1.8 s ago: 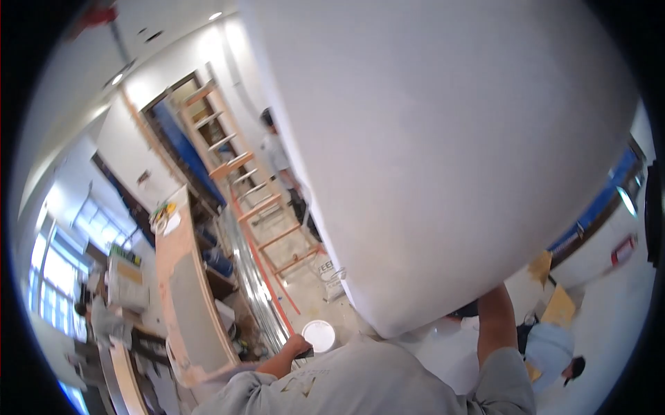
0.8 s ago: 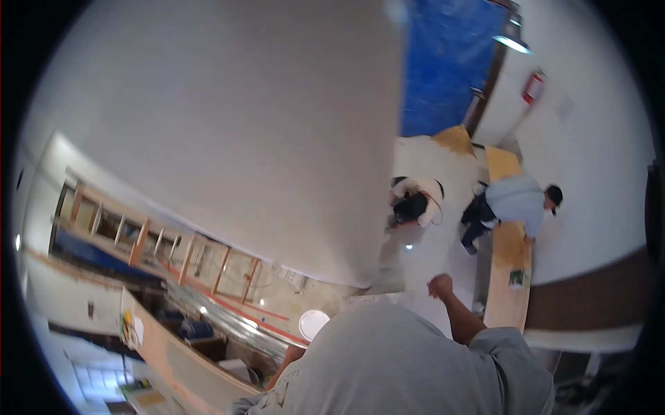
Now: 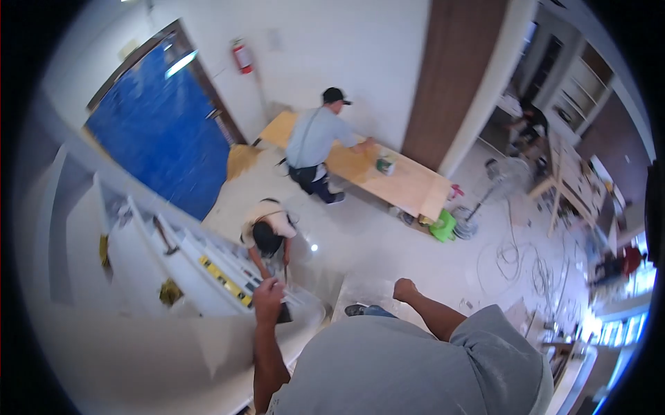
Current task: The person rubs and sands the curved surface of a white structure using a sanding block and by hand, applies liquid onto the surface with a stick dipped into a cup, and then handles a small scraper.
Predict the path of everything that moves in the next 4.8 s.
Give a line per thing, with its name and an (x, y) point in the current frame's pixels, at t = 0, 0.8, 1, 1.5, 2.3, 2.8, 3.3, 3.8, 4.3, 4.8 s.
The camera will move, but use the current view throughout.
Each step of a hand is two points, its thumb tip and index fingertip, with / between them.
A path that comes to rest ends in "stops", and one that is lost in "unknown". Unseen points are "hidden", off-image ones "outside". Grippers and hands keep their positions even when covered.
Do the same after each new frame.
right hand: (398, 293)/(399, 290) (427, 345)/(428, 347) (424, 328)/(425, 329) (421, 331)/(423, 332) (426, 319)/(427, 325) (430, 320)/(431, 320) (422, 318)/(425, 324) (422, 333)/(422, 330) (418, 327)/(419, 324) (418, 325)/(422, 324)

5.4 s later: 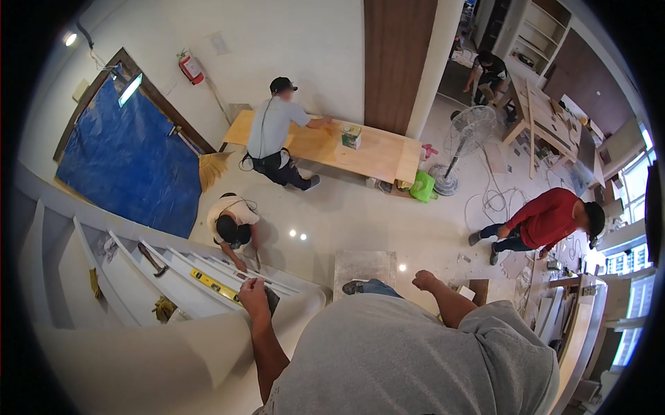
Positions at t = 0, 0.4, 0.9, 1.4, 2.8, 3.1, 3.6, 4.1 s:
small dark flat scraper: (271, 300) (271, 300) (272, 300) (272, 300) (273, 301) (275, 300) (314, 348) (311, 358)
left hand: (258, 279)/(257, 279) (260, 277)/(259, 279) (260, 278)/(258, 279) (261, 278)/(259, 279) (262, 279)/(261, 280) (264, 280)/(264, 279) (313, 333)/(317, 335) (304, 343)/(304, 346)
right hand: (415, 285)/(416, 284) (413, 285)/(417, 284) (413, 285)/(416, 282) (413, 285)/(416, 283) (417, 285)/(416, 272) (414, 285)/(414, 270) (305, 291)/(296, 272) (213, 363)/(164, 321)

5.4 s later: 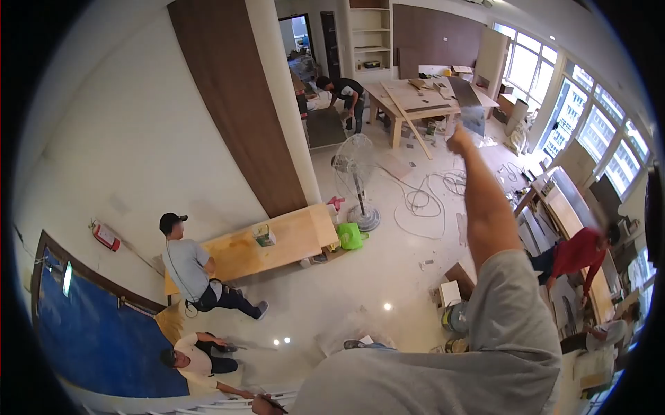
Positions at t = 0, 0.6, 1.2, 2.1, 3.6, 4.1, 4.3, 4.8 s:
right hand: (449, 150)/(447, 136) (462, 107)/(473, 111) (471, 130)/(475, 116) (430, 362)/(434, 361) (406, 345)/(411, 345) (411, 343)/(416, 344) (413, 340)/(416, 343) (417, 346)/(413, 338)

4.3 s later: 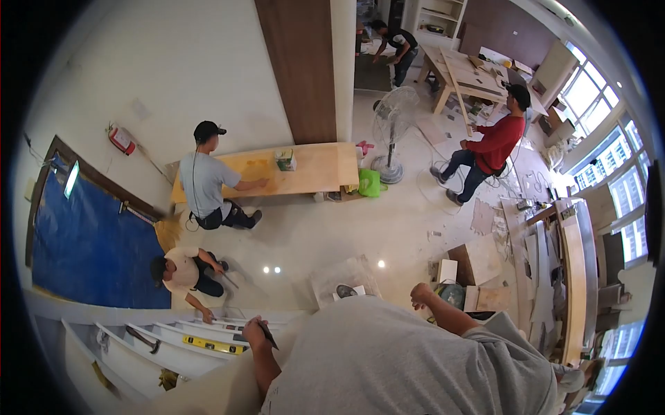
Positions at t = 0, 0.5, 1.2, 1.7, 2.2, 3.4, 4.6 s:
small dark flat scraper: (267, 334) (270, 336) (267, 334) (268, 332) (288, 321) (306, 281) (307, 211)
left hand: (257, 319)/(258, 317) (260, 319)/(261, 319) (256, 318)/(256, 317) (260, 316)/(261, 317) (283, 303)/(285, 305) (285, 261)/(304, 266) (335, 238)/(306, 222)
right hand: (412, 303)/(413, 307) (415, 310)/(412, 301) (409, 299)/(404, 290) (409, 290)/(410, 292) (401, 274)/(403, 278) (327, 273)/(328, 260) (308, 211)/(287, 210)

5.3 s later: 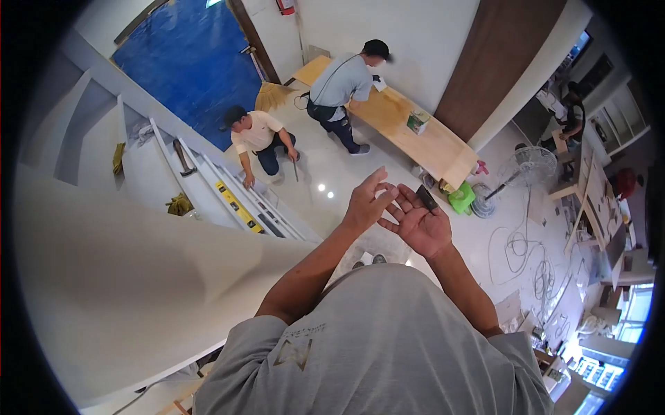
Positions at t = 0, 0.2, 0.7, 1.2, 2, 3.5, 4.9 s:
small dark flat scraper: (426, 198) (420, 203) (404, 216) (415, 216) (414, 223) (410, 224) (379, 183)
left hand: (393, 190)/(387, 172) (403, 196)/(399, 190) (390, 191)/(386, 206) (386, 195)/(393, 206) (387, 198)/(397, 213) (392, 190)/(398, 196) (391, 226)/(397, 216)
right hand: (427, 196)/(401, 186) (421, 198)/(396, 189) (409, 209)/(384, 204) (418, 209)/(392, 199) (420, 215)/(396, 207) (424, 220)/(408, 204) (398, 174)/(382, 169)

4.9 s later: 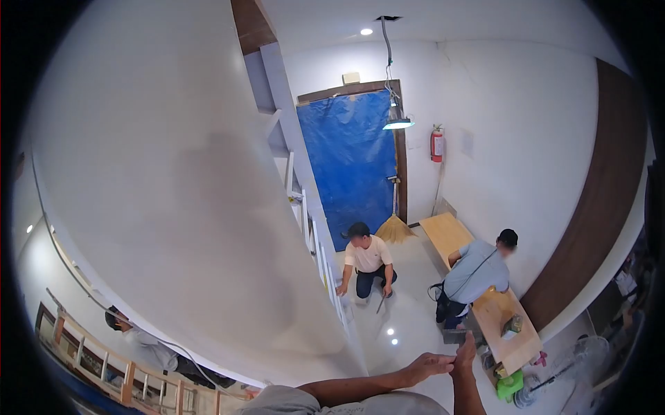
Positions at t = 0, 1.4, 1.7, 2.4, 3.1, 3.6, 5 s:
small dark flat scraper: (454, 336) (427, 367) (422, 353) (420, 366) (428, 371) stops
left hand: (449, 364)/(455, 362) (442, 364)/(441, 355) (437, 346)/(442, 348) (432, 363)/(439, 365) (443, 370)/(451, 369) (445, 375)/(447, 378) (438, 367)/(446, 373)
right hand: (470, 333)/(460, 327) (429, 367)/(430, 370) (435, 368)/(440, 365) (435, 374)/(428, 382) (448, 375)/(452, 378) (451, 380)/(454, 383) (449, 378)/(440, 388)

